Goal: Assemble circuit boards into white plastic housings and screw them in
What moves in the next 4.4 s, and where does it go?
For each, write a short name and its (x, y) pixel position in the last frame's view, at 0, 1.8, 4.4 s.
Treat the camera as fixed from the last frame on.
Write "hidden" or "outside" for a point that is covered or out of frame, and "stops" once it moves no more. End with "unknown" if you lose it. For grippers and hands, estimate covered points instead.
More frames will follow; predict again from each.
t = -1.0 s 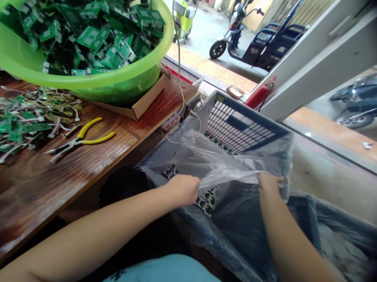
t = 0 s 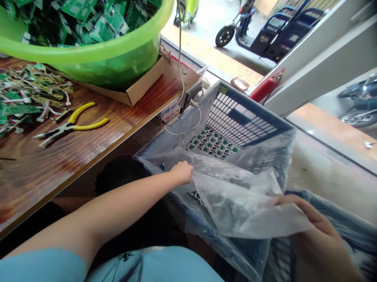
clear plastic sheet: (231, 194) (223, 168) (221, 149)

